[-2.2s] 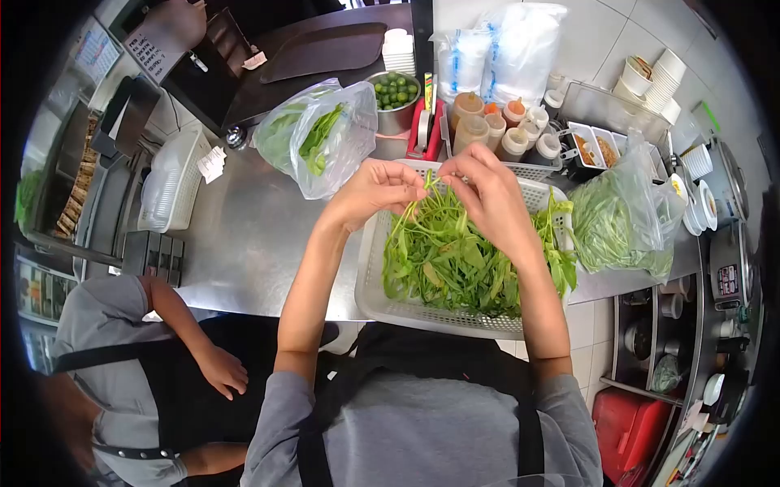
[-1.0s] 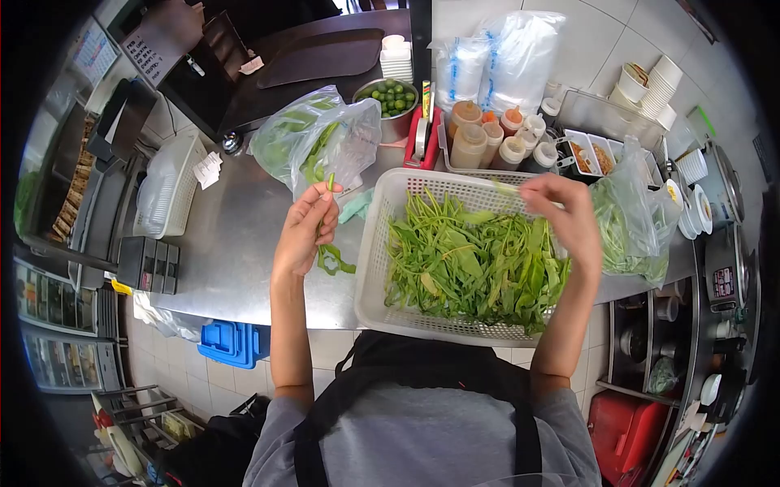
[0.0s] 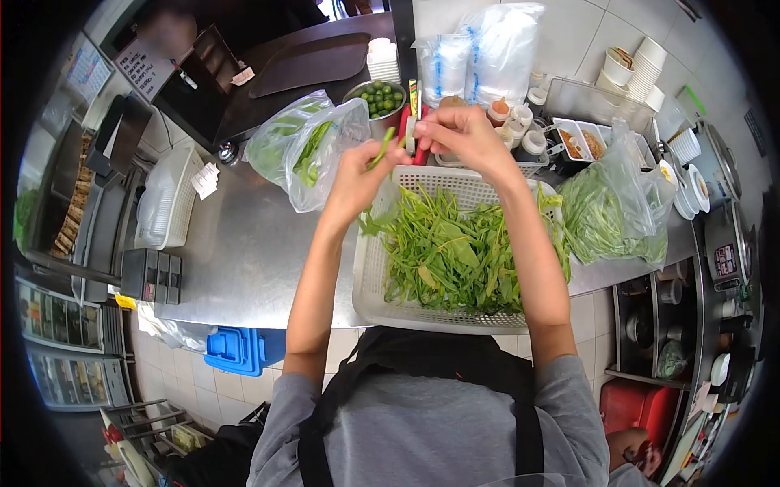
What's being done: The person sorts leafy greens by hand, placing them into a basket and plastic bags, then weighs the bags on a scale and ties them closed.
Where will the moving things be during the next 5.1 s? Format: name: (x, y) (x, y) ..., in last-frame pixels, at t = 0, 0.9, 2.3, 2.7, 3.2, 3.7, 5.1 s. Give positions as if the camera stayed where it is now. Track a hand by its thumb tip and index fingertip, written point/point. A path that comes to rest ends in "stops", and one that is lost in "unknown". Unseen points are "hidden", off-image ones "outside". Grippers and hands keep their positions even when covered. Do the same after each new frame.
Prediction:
bunch of leafy green stems: (372, 201) (361, 193) (323, 256) (322, 253) (332, 256) (340, 259) (335, 248)
green stem with broad leaves: hidden hidden hidden (443, 216) (520, 224) (545, 249) (545, 249)
left hand: (400, 153)/(403, 159) (387, 145)/(395, 143) (319, 206)/(335, 219) (309, 198)/(340, 207) (327, 199)/(359, 207) (350, 211)/(381, 222) (338, 197)/(347, 182)
right hand: (419, 129)/(419, 135) (482, 119)/(466, 115) (534, 201)/(533, 200) (425, 189)/(430, 190) (543, 151)/(528, 151) (462, 199)/(460, 201) (438, 187)/(435, 184)

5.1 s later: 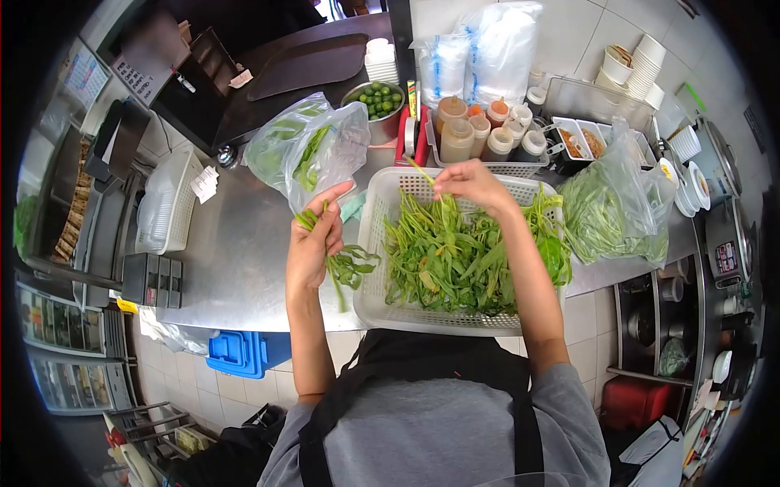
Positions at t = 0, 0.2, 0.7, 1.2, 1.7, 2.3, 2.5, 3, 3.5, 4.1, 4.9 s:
bunch of leafy green stems: (335, 253) (337, 251) (341, 269) (343, 264) (365, 243) (298, 271) (307, 272) (320, 265) (370, 223) (372, 236) (381, 243)
left hand: (337, 202)/(346, 186) (338, 200)/(350, 184) (349, 220)/(361, 205) (357, 218)/(365, 206) (401, 209)/(397, 189) (245, 214)/(264, 213) (283, 209)/(285, 208) (320, 207)/(331, 197) (401, 176)/(403, 176) (395, 185)/(405, 181) (409, 213)/(422, 205)
right hand: (438, 190)/(434, 187) (486, 181)/(480, 174) (430, 228)/(428, 225) (421, 205)/(415, 203) (404, 206)/(398, 201) (412, 252)/(413, 250) (411, 237)/(414, 233) (442, 218)/(439, 215) (426, 201)/(420, 199) (418, 204)/(418, 202) (442, 177)/(443, 176)

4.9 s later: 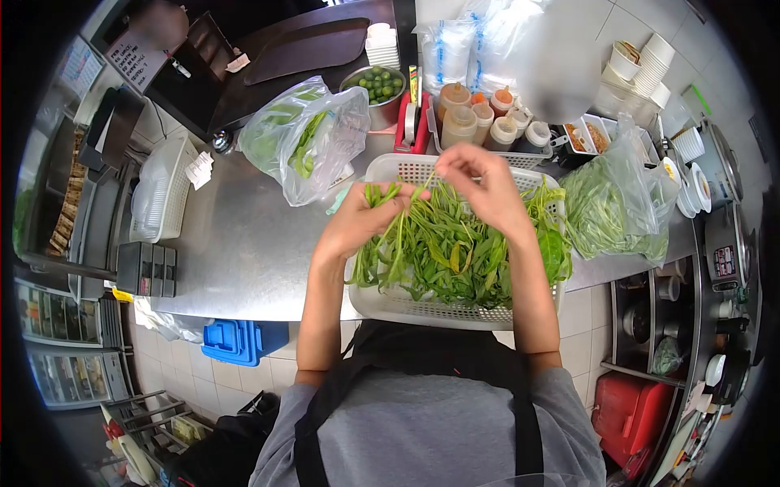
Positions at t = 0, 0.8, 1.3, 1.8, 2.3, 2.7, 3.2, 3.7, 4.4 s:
bunch of leafy green stems: (379, 234) (321, 257) (339, 244) (314, 243) (329, 244) (358, 249) (329, 250) (340, 252) (396, 241)
left hand: (409, 203)/(422, 195) (290, 183)/(314, 186) (359, 187)/(369, 180) (285, 182)/(291, 194) (340, 185)/(352, 176) (393, 193)/(398, 183) (348, 195)/(356, 185) (372, 207)/(378, 195) (425, 206)/(423, 210)
right hand: (444, 167)/(445, 165) (408, 232)/(413, 228) (409, 185)/(405, 181) (411, 204)/(410, 196) (429, 190)/(429, 184) (436, 178)/(429, 169) (561, 196)/(564, 183) (477, 257)/(469, 252) (429, 196)/(428, 186)

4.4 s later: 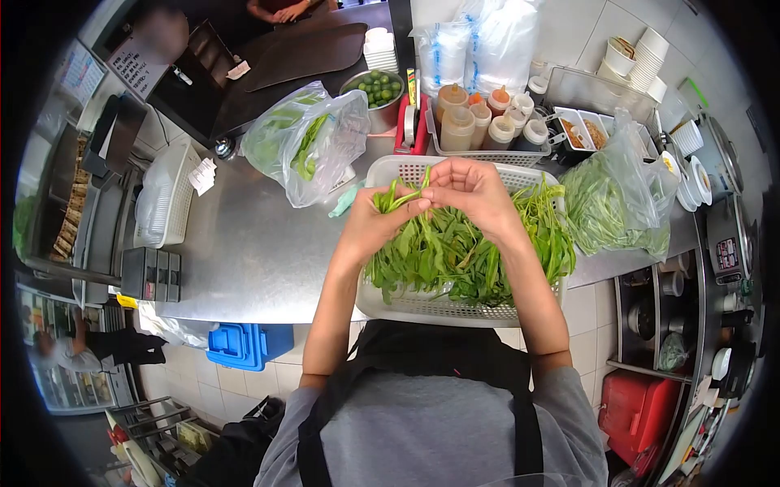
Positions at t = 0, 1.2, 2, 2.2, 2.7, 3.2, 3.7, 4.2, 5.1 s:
clear plastic bag of greens: (305, 140) (305, 140) (305, 140) (305, 140) (305, 140) (305, 140) (308, 133) (240, 112) (244, 236)
bunch of leafy green stems: (397, 239) (351, 268) (279, 273) (272, 273) (340, 255) (420, 247) (529, 257) (506, 259) (248, 260)
left hand: (424, 203)/(423, 207) (380, 219)/(392, 221) (236, 225)/(252, 207) (221, 235)/(233, 214) (331, 210)/(363, 228) (440, 233)/(440, 227) (326, 177)/(312, 158) (143, 130)/(130, 102) (223, 272)/(200, 227)
right hand: (428, 193)/(426, 184) (555, 194)/(557, 171) (520, 188)/(521, 169) (524, 187)/(524, 173) (469, 193)/(463, 161) (408, 284)/(399, 235) (512, 232)/(506, 244) (503, 219)/(495, 233) (240, 261)/(237, 247)

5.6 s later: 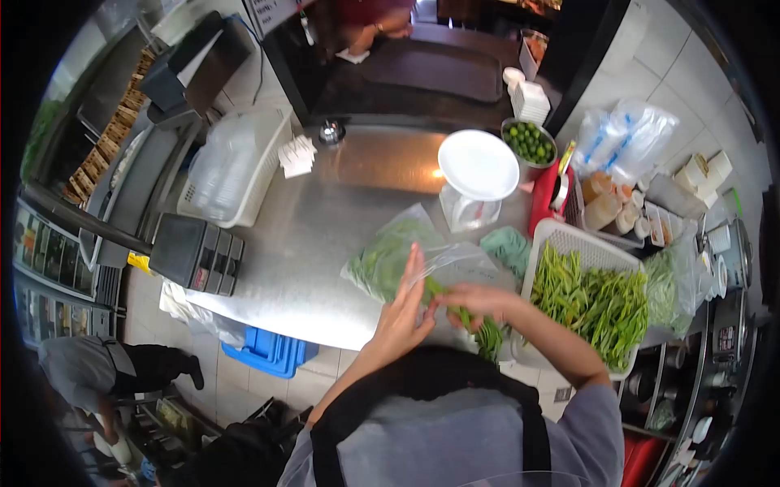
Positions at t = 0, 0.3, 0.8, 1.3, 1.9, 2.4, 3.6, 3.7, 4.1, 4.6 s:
clear plastic bag of greens: (408, 265) (431, 268) (436, 270) (438, 312) (393, 341) (502, 173) (462, 188) stops
bunch of leafy green stems: (466, 318) (424, 274) (404, 267) (429, 312) (383, 352) (545, 186) hidden hidden hidden hidden
left hand: (427, 316)/(420, 255) (449, 338)/(473, 305) (443, 334)/(460, 286) (398, 335)/(404, 253) (347, 379)/(395, 325) (492, 129)/(515, 29) (288, 284)/(269, 262) (284, 294)/(268, 275) (276, 391)/(270, 345) outside
right hand: (438, 294)/(436, 306) (427, 253)/(422, 243) (410, 276)/(411, 265) (507, 306)/(475, 303) (436, 291)/(425, 285) (540, 200)/(551, 176) (510, 241)/(508, 239) (515, 249)/(513, 249) (512, 242)/(510, 244) (510, 240)/(508, 243)

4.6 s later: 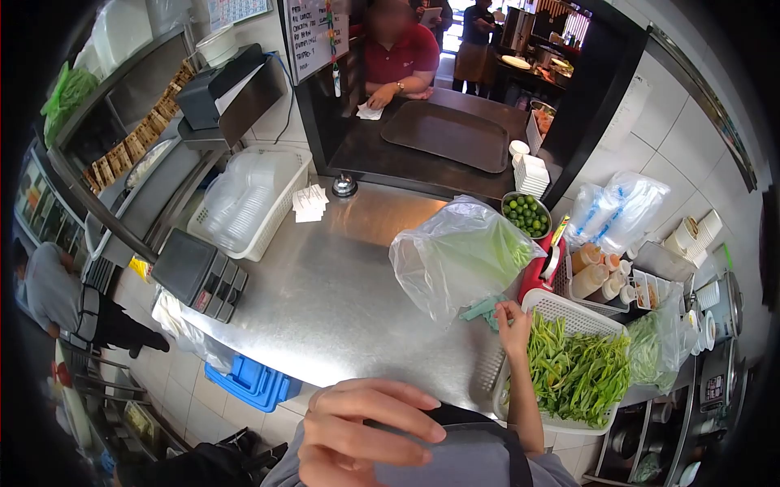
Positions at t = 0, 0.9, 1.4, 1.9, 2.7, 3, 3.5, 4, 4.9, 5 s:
left hand: outside/(388, 486) outside outside (322, 470)/outside (398, 265)/(370, 255) (400, 264)/(372, 253) (399, 267)/(376, 253) (404, 286)/(385, 273) (513, 366)/(526, 343) (515, 364)/(526, 341)
right hand: (500, 306)/(497, 309) (499, 308)/(497, 310) (498, 308)/(497, 311) (500, 307)/(497, 310) (492, 311)/(494, 312) (490, 311)/(493, 312) (492, 310)/(496, 311) (494, 301)/(496, 294) (517, 359)/(521, 334) (517, 365)/(522, 339)

